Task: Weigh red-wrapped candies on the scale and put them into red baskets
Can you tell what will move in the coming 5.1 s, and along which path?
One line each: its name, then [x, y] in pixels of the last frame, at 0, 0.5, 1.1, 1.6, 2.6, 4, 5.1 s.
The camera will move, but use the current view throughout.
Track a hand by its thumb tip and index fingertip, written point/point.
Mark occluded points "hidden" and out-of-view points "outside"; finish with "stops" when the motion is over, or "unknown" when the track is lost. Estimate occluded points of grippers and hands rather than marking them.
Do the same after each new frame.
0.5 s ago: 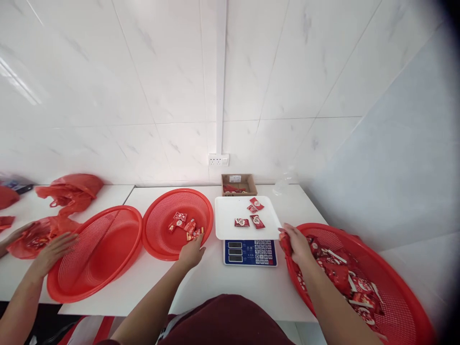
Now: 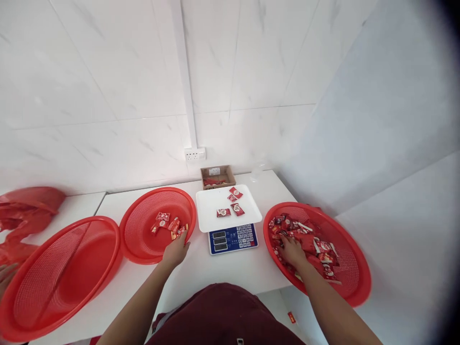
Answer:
left hand: [187, 241]/[186, 230] [188, 241]/[186, 229] [188, 242]/[186, 229] [188, 242]/[187, 229] [188, 243]/[186, 230] [188, 246]/[187, 233] [188, 256]/[188, 248]
right hand: [280, 246]/[278, 237] [273, 239]/[274, 237] [275, 243]/[273, 243] unknown

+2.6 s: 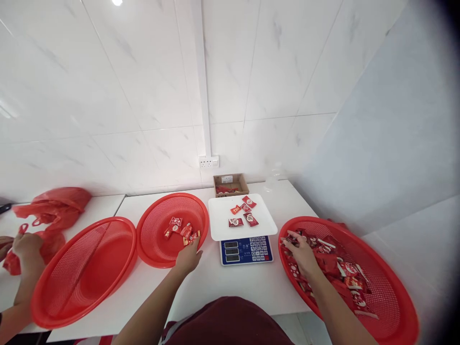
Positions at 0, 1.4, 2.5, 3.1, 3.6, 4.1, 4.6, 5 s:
red plastic basket: [172, 229] [172, 229] [177, 233] [178, 229] [172, 213] [175, 246] [164, 276] [94, 305]
red plastic basket: [86, 270] [86, 270] [86, 270] [86, 270] [86, 270] [81, 270] [118, 220] [147, 211]
left hand: [200, 250]/[198, 236] [199, 254]/[198, 240] [199, 264]/[199, 255] [194, 259]/[196, 253] [174, 238]/[174, 238] [138, 247]/[129, 243] [137, 244]/[140, 232] [127, 245]/[141, 238]
right hand: [283, 239]/[286, 232] [300, 251]/[300, 246] [234, 221]/[233, 212] [269, 233]/[271, 224] [278, 259]/[285, 246] stops

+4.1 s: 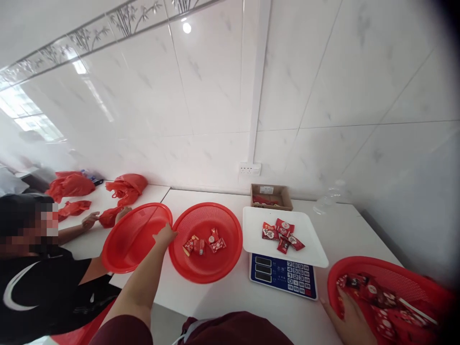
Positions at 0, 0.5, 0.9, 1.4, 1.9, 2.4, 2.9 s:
red plastic basket: [206, 241] [193, 265] [142, 267] [138, 261] stops
red plastic basket: [137, 237] [165, 206] [187, 203] [197, 209] [210, 228] stops
bunch of red-wrapped candies: [282, 235] [282, 235] [282, 235] [282, 235] [278, 230] [264, 223] [216, 229]
left hand: [176, 232]/[170, 227] [175, 230]/[178, 220] [168, 228]/[179, 226] [215, 235]/[215, 226] [212, 255]/[211, 263] [210, 258]/[208, 267] [212, 260]/[209, 263]
right hand: [325, 296]/[336, 287] [325, 297]/[337, 290] [325, 296]/[335, 289] [283, 250]/[289, 238] [278, 236]/[277, 230] [262, 210]/[260, 210] [266, 233]/[266, 228]

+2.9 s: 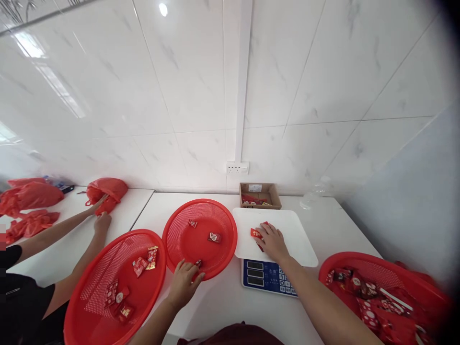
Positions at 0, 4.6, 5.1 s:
red plastic basket: [200, 239] [195, 224] [195, 224]
left hand: [202, 273]/[199, 276] [227, 274]/[229, 268] [226, 274]/[228, 268]

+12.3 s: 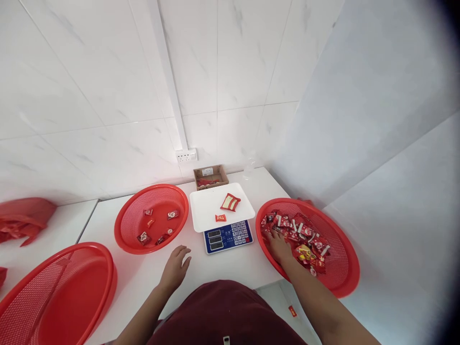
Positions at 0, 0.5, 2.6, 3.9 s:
handful of red candy packets: hidden [270, 234] [224, 209] [224, 209]
right hand: [266, 240]/[264, 232] [269, 239]/[267, 239] [271, 244]/[271, 237] [293, 224]/[290, 228]

